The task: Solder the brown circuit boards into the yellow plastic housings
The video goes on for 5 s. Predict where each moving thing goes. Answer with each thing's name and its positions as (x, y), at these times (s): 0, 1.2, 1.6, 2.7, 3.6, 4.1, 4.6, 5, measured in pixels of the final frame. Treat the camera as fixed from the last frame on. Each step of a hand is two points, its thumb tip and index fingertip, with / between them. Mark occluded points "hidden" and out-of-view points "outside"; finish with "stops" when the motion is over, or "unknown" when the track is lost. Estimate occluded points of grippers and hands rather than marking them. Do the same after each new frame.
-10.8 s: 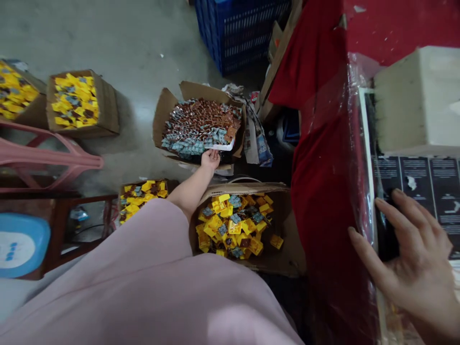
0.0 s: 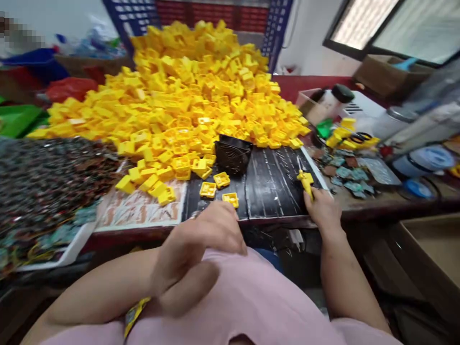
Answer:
yellow soldering gun: (306, 182) hidden (273, 193) (235, 188) (236, 187) (234, 184) (201, 172) (204, 173)
yellow plastic housing: (208, 190) (208, 190) (212, 188) (220, 203) (200, 205) stops
yellow plastic housing: (221, 179) (221, 179) (221, 179) (228, 201) (216, 204) stops
small brown and green circuit board: hidden hidden hidden hidden hidden (108, 135) (179, 185) (189, 190)
small brown and green circuit board: hidden hidden hidden hidden hidden (100, 127) (118, 142) (131, 154)
left hand: (224, 304)/(259, 286) (286, 210)/(280, 189) (208, 194)/(210, 178) (215, 211)/(215, 193) (123, 160)/(126, 158) (108, 136)/(99, 139) (177, 183)/(174, 185) (146, 169)/(151, 171)

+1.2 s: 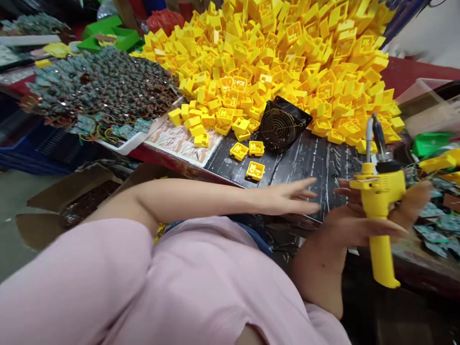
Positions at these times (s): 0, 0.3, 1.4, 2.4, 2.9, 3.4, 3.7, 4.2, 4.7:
yellow soldering gun: hidden (307, 181) (265, 158) (267, 157) (266, 154) (239, 124) (241, 128) (240, 127) (288, 153)
yellow plastic housing: (239, 150) (242, 152) (243, 169) (224, 163) stops
yellow plastic housing: (256, 148) (256, 148) (252, 169) (237, 166) stops
small brown and green circuit board: hidden hidden hidden hidden (175, 67) (213, 132) (220, 140) (216, 135) hidden
small brown and green circuit board: hidden hidden hidden hidden (171, 59) (179, 77) (186, 91) (195, 110) (195, 110)
left hand: (316, 201)/(319, 180) (235, 157)/(244, 143) (234, 174)/(242, 158) (178, 96)/(181, 97) (174, 68)/(167, 69) (212, 131)/(210, 132) (193, 107)/(196, 112) (210, 129)/(219, 132) (208, 153)/(212, 156)

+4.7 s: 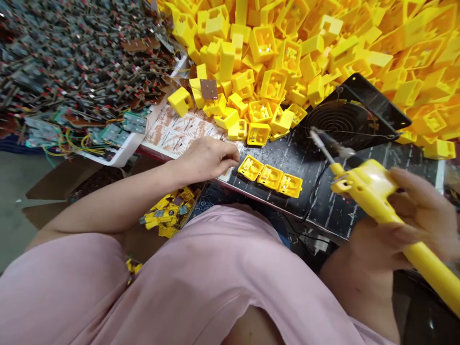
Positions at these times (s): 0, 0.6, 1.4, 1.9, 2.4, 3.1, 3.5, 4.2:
yellow soldering gun: (381, 203) (313, 208) (292, 205) (296, 206) (294, 208) (303, 208) (313, 206) (304, 210)
left hand: (232, 160)/(236, 161) (242, 157)/(239, 157) (245, 157)/(240, 157) (244, 157)/(240, 157) (243, 157)/(241, 158) (243, 156)/(239, 157) (245, 157)/(238, 157) (239, 163)/(239, 166)
right hand: (333, 197)/(333, 173) (297, 206)/(321, 199) (274, 202)/(292, 209) (278, 202)/(296, 209) (276, 205)/(297, 212) (290, 206)/(302, 212) (293, 203)/(330, 190) (291, 209)/(312, 197)

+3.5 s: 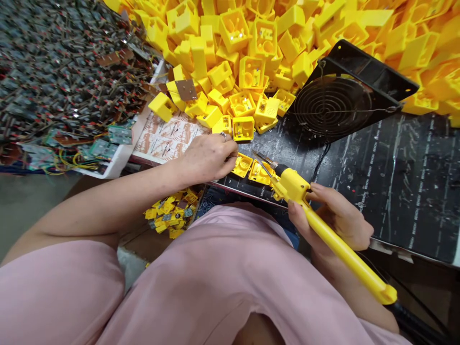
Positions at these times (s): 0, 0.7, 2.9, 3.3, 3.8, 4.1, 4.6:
yellow soldering gun: (303, 201) (294, 206) (321, 182) (321, 165) (296, 169) (310, 184) (348, 216)
small brown and green circuit board: (186, 90) (186, 90) (169, 33) (268, 178) (231, 181) (210, 182) hidden
left hand: (233, 154)/(229, 155) (228, 162)/(229, 165) (200, 65)/(199, 40) (253, 178)/(264, 172) (253, 168)/(263, 167) (247, 163)/(243, 171) (247, 162)/(247, 164)
right hand: (286, 198)/(316, 182) (283, 206)/(299, 192) (288, 193)/(294, 176) (273, 181)/(289, 172) (255, 182)/(270, 173) (271, 201)/(276, 191) (337, 209)/(370, 191)

